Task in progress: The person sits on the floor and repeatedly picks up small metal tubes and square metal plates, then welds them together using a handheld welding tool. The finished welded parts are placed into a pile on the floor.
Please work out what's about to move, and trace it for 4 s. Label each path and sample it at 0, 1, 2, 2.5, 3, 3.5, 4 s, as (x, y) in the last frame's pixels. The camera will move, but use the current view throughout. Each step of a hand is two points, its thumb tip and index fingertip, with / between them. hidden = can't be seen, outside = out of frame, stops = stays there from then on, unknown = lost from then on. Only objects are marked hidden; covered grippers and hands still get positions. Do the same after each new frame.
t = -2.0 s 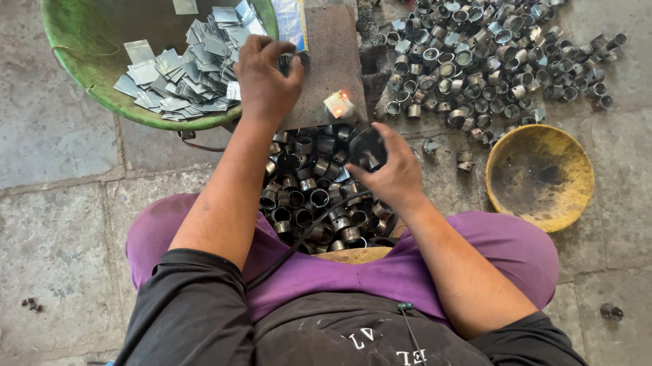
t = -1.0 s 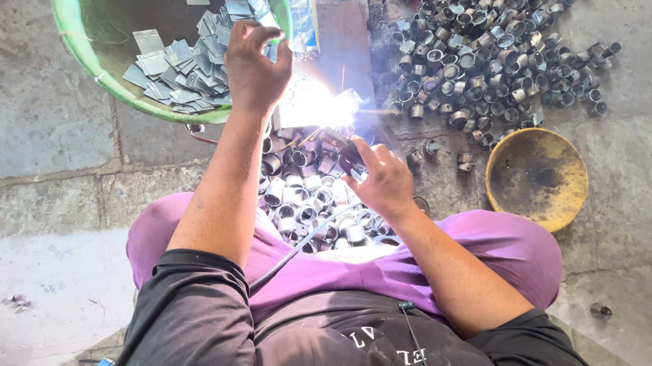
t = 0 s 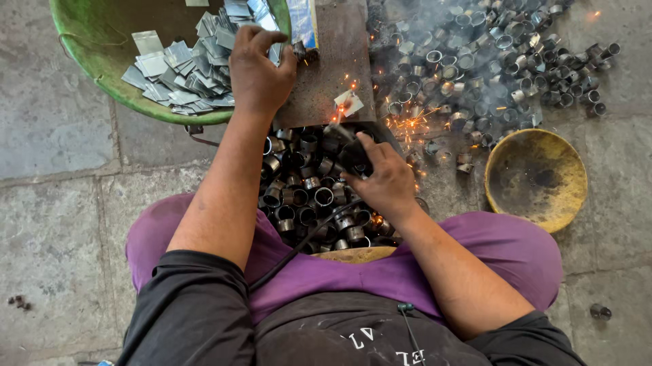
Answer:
black welding electrode holder: (352, 153) (494, 122) (435, 115) (378, 105) (381, 95) (426, 89) (456, 89)
left hand: (287, 48)/(283, 40) (313, 67)/(291, 63) (311, 59)/(292, 58) (307, 58)/(294, 57) (306, 59)/(291, 53) (329, 69)/(311, 70) (326, 64)/(311, 62)
right hand: (344, 176)/(363, 133) (481, 116)/(502, 107) (417, 125)/(438, 111) (365, 115)/(380, 98) (368, 111)/(379, 92) (415, 100)/(429, 84) (434, 107)/(453, 84)

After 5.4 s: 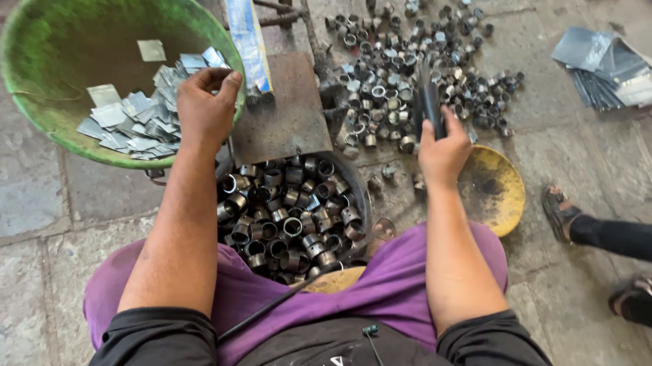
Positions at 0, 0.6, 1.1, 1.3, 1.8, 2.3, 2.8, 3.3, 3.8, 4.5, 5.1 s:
black welding electrode holder: (430, 105) (444, 120) (443, 120) (439, 123) (436, 122) (428, 129) (419, 135) (405, 134) (359, 129) (349, 138) (385, 131)
short metal tube: hidden hidden hidden hidden (319, 184) (282, 134) (299, 137) (295, 139) (297, 141) (297, 141) (294, 135)
square metal plate: (202, 127) (202, 127) (202, 127) (202, 127) (202, 127) (202, 127) (202, 127) (202, 127) (203, 136) (210, 133) (293, 129)
left hand: (237, 74)/(234, 75) (261, 115)/(256, 110) (283, 232)/(288, 227) (287, 224)/(290, 222) (309, 192)/(314, 173) (288, 147)/(278, 120) (303, 155)/(291, 135) (299, 155)/(289, 134) (217, 138)/(197, 125) (217, 134)/(210, 133) (293, 144)/(286, 123)
right hand: (428, 120)/(444, 104) (457, 114)/(448, 109) (467, 104)/(436, 111) (458, 106)/(434, 114) (452, 109)/(435, 126) (444, 118)/(428, 128) (430, 125)/(418, 136) (389, 142)/(402, 132) (338, 149)/(368, 119) (339, 163)/(365, 128) (368, 152)/(395, 117)

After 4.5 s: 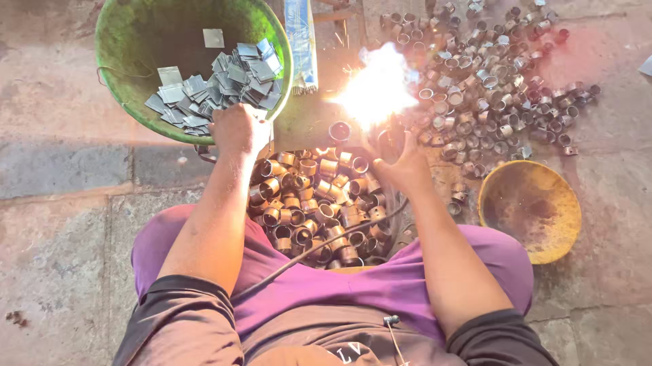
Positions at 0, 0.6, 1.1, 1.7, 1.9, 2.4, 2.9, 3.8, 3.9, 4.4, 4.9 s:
black welding electrode holder: (390, 137) (429, 133) (409, 148) (395, 153) (394, 154) (393, 155) (391, 160) (385, 161) (385, 161) (384, 159) (403, 150)
square metal plate: (261, 116) (337, 123) stops
left hand: (265, 119)/(259, 117) (334, 137)/(330, 115) (333, 140)/(325, 110) (333, 138)/(331, 126) (334, 138)/(332, 127) (334, 136)/(333, 128) (335, 137)/(333, 127) (337, 140)/(334, 128) (337, 141)/(334, 129) (333, 147)/(332, 122) (334, 142)/(333, 131)
right hand: (376, 161)/(408, 129) (409, 151)/(441, 121) (386, 173)/(425, 123) (376, 183)/(402, 135) (374, 182)/(400, 135) (374, 183)/(398, 138) (371, 186)/(394, 140) (367, 187)/(390, 141) (367, 186)/(390, 141) (368, 187)/(388, 142) (375, 171)/(407, 126)

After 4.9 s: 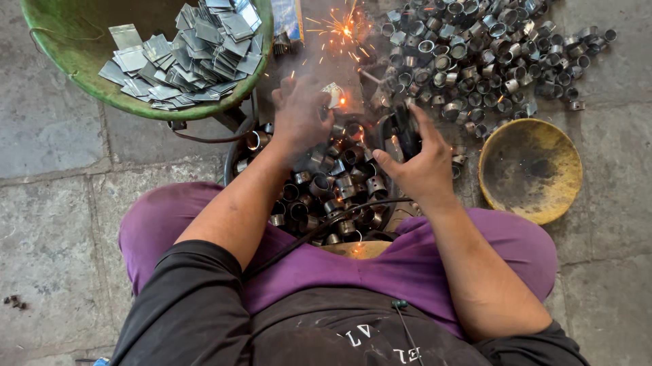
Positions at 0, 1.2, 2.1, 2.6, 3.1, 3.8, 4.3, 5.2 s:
black welding electrode holder: (405, 130) (368, 139) (392, 140) (387, 135) (443, 108) (473, 114) (484, 111) (573, 111)
short metal tube: (333, 103) hidden (335, 101) (335, 101) (335, 101) (331, 101) (344, 140) hidden
square metal plate: (333, 96) hidden (335, 94) (335, 94) (335, 94) (331, 97) (344, 136) hidden
left hand: (328, 117)/(327, 105) (306, 66)/(301, 44) (302, 70)/(302, 48) (306, 72)/(303, 49) (321, 83)/(319, 48) (327, 112)/(338, 62) (341, 149)/(356, 121) (338, 232)/(366, 227)
right hand: (374, 154)/(411, 103) (348, 167)/(370, 120) (375, 166)/(397, 117) (374, 168)/(399, 122) (423, 124)/(448, 93) (495, 111)/(471, 110) (510, 106)/(484, 104) (643, 103)/(567, 98)

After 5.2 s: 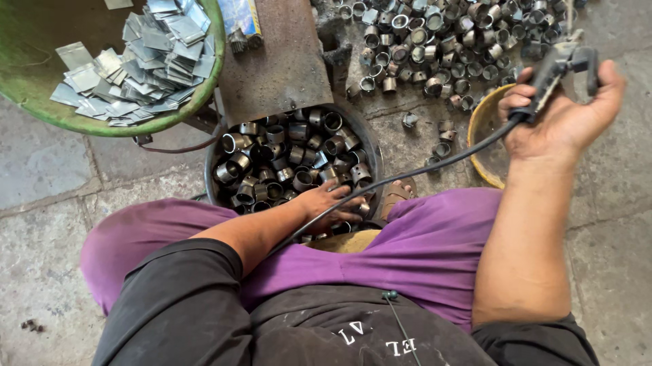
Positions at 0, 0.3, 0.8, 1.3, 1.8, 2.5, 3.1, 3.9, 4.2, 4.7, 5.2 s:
black welding electrode holder: (546, 79) (532, 80) (502, 83) (487, 82) (483, 79) (470, 85) (467, 84) (464, 83) (460, 87) (457, 90) (442, 96)
short metal tube: hidden hidden hidden hidden hidden hidden hidden hidden hidden (301, 157) (303, 91)
left hand: (331, 228)/(358, 221) (319, 228)/(345, 225) (343, 214)/(351, 204) (310, 171)/(331, 153) (314, 149)/(316, 145) (368, 207)/(372, 187) (363, 199)/(378, 197) (318, 173)/(327, 149) (303, 165)/(308, 135) (316, 141)/(317, 154) (314, 108)/(308, 98)
right hand: (615, 61)/(539, 66) (598, 62)/(533, 61) (548, 62)/(504, 65) (528, 60)/(490, 67) (520, 55)/(487, 65) (495, 63)/(470, 74) (491, 64)/(466, 77) (486, 66)/(463, 77) (484, 66)/(460, 79) (473, 71)/(454, 83) (454, 80)/(441, 86)

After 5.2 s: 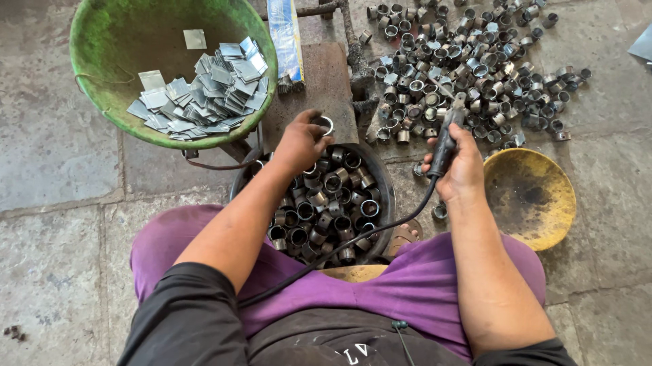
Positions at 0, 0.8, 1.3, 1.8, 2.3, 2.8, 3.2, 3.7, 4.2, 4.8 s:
black welding electrode holder: (446, 140) (427, 147) (426, 147) (424, 144) (419, 148) (415, 146) (411, 147) (402, 140) (393, 155) (372, 166)
square metal plate: hidden hidden hidden (260, 115) (326, 123) stops
left hand: (330, 141)/(326, 133) (315, 119)/(303, 97) (241, 126)/(267, 102) (268, 128)/(270, 99) (326, 135)/(324, 126) (321, 136)/(322, 129) (318, 137)/(317, 121) (315, 137)/(314, 117) (316, 139)/(316, 130) (316, 136)/(316, 129)
right hand: (458, 127)/(445, 132) (430, 137)/(429, 129) (429, 139)/(427, 131) (425, 139)/(425, 128) (416, 141)/(419, 130) (412, 141)/(418, 128) (407, 143)/(414, 127) (385, 152)/(411, 123) (365, 177)/(397, 135) (352, 189)/(376, 146)

